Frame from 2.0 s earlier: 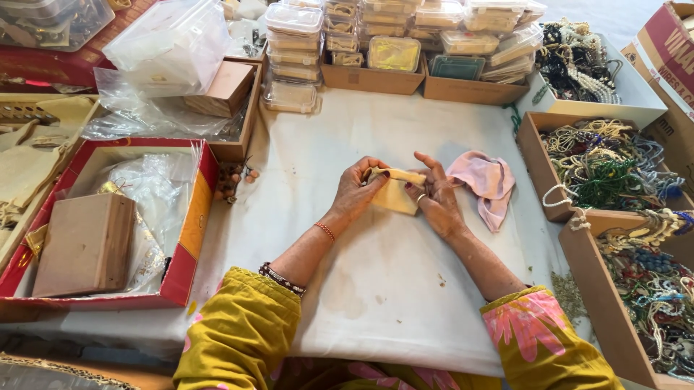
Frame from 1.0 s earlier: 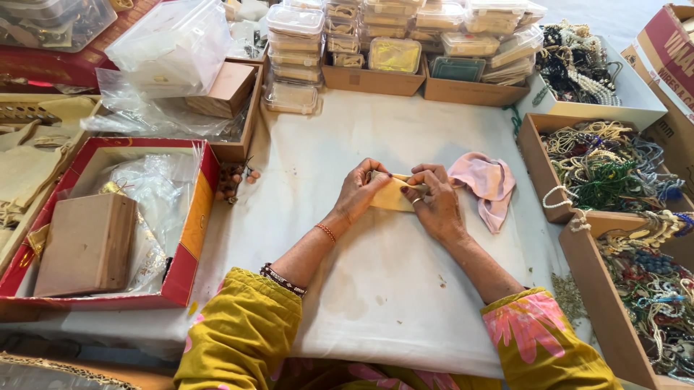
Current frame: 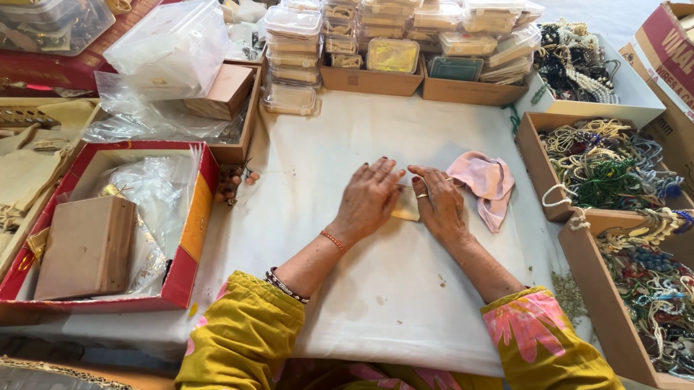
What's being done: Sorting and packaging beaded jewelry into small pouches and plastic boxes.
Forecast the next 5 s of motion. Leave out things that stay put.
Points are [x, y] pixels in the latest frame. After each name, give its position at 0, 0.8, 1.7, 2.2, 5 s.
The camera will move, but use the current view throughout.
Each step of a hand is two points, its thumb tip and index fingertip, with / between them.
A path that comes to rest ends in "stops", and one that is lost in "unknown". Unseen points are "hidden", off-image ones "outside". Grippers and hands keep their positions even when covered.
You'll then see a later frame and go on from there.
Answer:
pink cloth: [486, 184] [463, 169] [430, 172] [422, 180] [429, 178]
left hand: [398, 189]/[400, 169] [409, 209]/[400, 177] [412, 207]/[408, 175] [408, 214]/[406, 189] unknown
right hand: [415, 179]/[411, 168] [469, 181]/[453, 163] [440, 182]/[434, 159] [428, 192]/[421, 174] [432, 194]/[427, 175]

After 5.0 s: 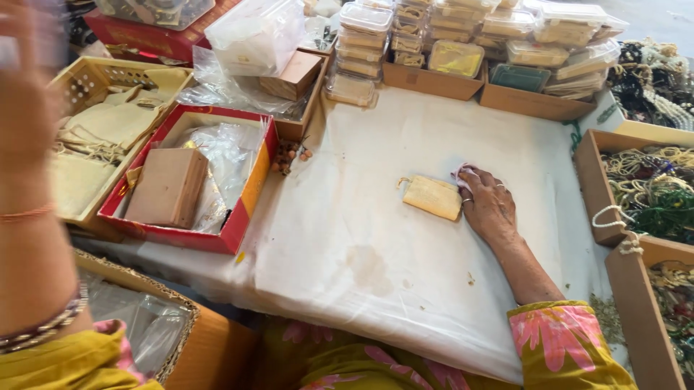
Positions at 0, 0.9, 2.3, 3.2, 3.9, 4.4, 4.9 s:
cream cloth drawstring pouch: [433, 197] [433, 197] [433, 197] [434, 187] [446, 189] [449, 184] [444, 183]
pink cloth: [463, 174] [464, 179] [466, 177] [525, 189] stops
clear hinged plastic box: hidden [373, 147] [398, 150] [390, 146] stops
right hand: [465, 193]/[463, 173] [464, 194]/[462, 176] [476, 192]/[465, 176] [439, 197]/[445, 179] [470, 179]/[463, 174] [477, 179]/[461, 170] [455, 204]/[455, 173]

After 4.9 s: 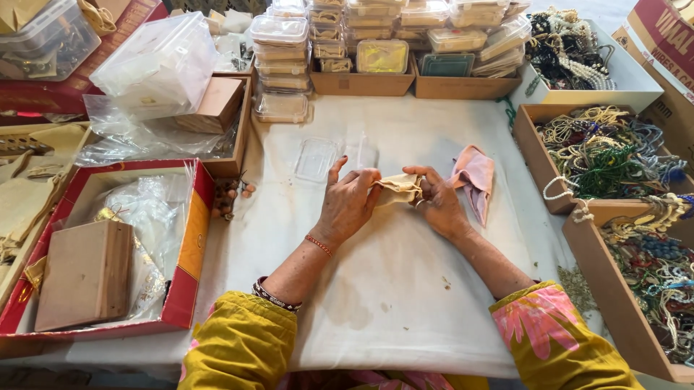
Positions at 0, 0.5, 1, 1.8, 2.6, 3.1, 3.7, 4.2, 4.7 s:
cream cloth drawstring pouch: [398, 190] [401, 185] [400, 185] [425, 166] [408, 177] [407, 181] [395, 200] [391, 202] [388, 200]
clear hinged plastic box: [336, 159] [336, 159] [336, 159] [336, 158] [362, 166] [379, 180] [391, 185] [388, 184] [386, 182]
left hand: [378, 184]/[377, 179] [392, 205]/[393, 182] [383, 191]/[385, 181] [363, 179]/[355, 163] [386, 200]/[376, 189] [365, 186]/[362, 162] [367, 182]/[372, 166] [381, 195]/[368, 156] [374, 192]/[363, 152]
right hand: [413, 203]/[405, 172] [403, 195]/[407, 174] [397, 199]/[406, 167] [436, 161]/[435, 157] [419, 175]/[426, 162] [418, 177]/[425, 165] [409, 191]/[413, 180] [403, 193]/[407, 178] [406, 186]/[410, 189]

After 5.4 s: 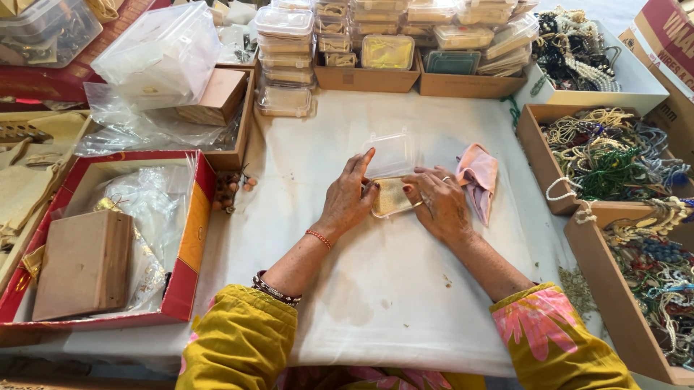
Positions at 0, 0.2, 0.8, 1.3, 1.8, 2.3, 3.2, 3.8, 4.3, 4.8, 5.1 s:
cream cloth drawstring pouch: [393, 197] [384, 202] [393, 199] [395, 196] [405, 201] [404, 202] [391, 187] [394, 185] stops
clear hinged plastic box: [393, 179] [391, 175] [395, 178] [395, 177] [403, 185] [404, 198] [391, 180] stops
left hand: [374, 187]/[372, 148] [372, 185]/[374, 149] [371, 187]/[378, 152] [374, 185]/[376, 144] [388, 191]/[380, 167] [398, 226]/[399, 187] [380, 176]/[379, 161] [385, 180]/[387, 166] [384, 181]/[389, 167] [387, 185]/[379, 176] [387, 186]/[378, 178]
right hand: [405, 188]/[407, 178] [386, 212]/[384, 193] [403, 191]/[404, 181] [417, 176]/[416, 165] [427, 173]/[432, 153] [421, 176]/[413, 176] [403, 187]/[414, 156] [406, 188]/[412, 164] [404, 188]/[412, 168] [402, 188]/[414, 159] [403, 189]/[413, 161]

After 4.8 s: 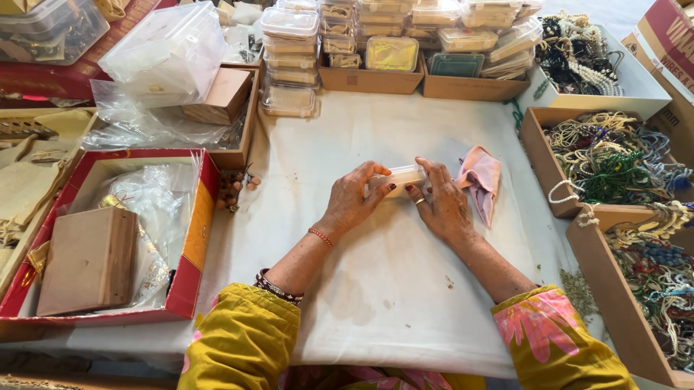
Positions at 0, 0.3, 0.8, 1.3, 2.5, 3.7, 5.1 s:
cream cloth drawstring pouch: [399, 182] [400, 181] [398, 180] [398, 180] [397, 168] [302, 99] [295, 86]
clear hinged plastic box: [398, 179] [399, 179] [398, 178] [398, 178] [397, 167] [301, 98] [295, 83]
left hand: [392, 185]/[384, 176] [392, 186]/[383, 177] [392, 188]/[385, 169] [388, 194]/[383, 173] [379, 178]/[375, 158] [308, 122]/[290, 107] [339, 142]/[334, 132]
right hand: [408, 189]/[420, 160] [408, 189]/[419, 161] [407, 188]/[419, 161] [409, 188]/[421, 158] [429, 169]/[425, 159] [423, 171]/[422, 161] [428, 181]/[423, 173]

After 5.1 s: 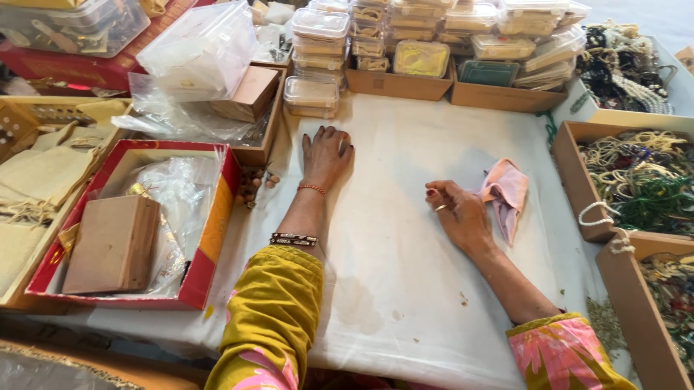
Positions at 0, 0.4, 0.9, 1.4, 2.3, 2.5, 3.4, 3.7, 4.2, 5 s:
pink cloth: [506, 192] [484, 181] [495, 167] [492, 169] [476, 164] [478, 166] [474, 161] [475, 161] [478, 163] [486, 164]
clear hinged plastic box: hidden hidden hidden hidden outside outside outside outside outside [12, 215]
left hand: [349, 149]/[344, 138] [347, 151]/[345, 140] [358, 165]/[348, 142] [385, 218]/[379, 185] [481, 364]/[498, 348] [430, 350]/[456, 300] outside outside outside outside
right hand: [437, 196]/[433, 187] [465, 184]/[478, 171] [456, 185]/[467, 176] [455, 185]/[464, 177] [450, 180]/[458, 170] [453, 179]/[462, 172] [458, 173]/[468, 165] [459, 173]/[469, 165] [459, 178]/[468, 170] [464, 181]/[472, 173]

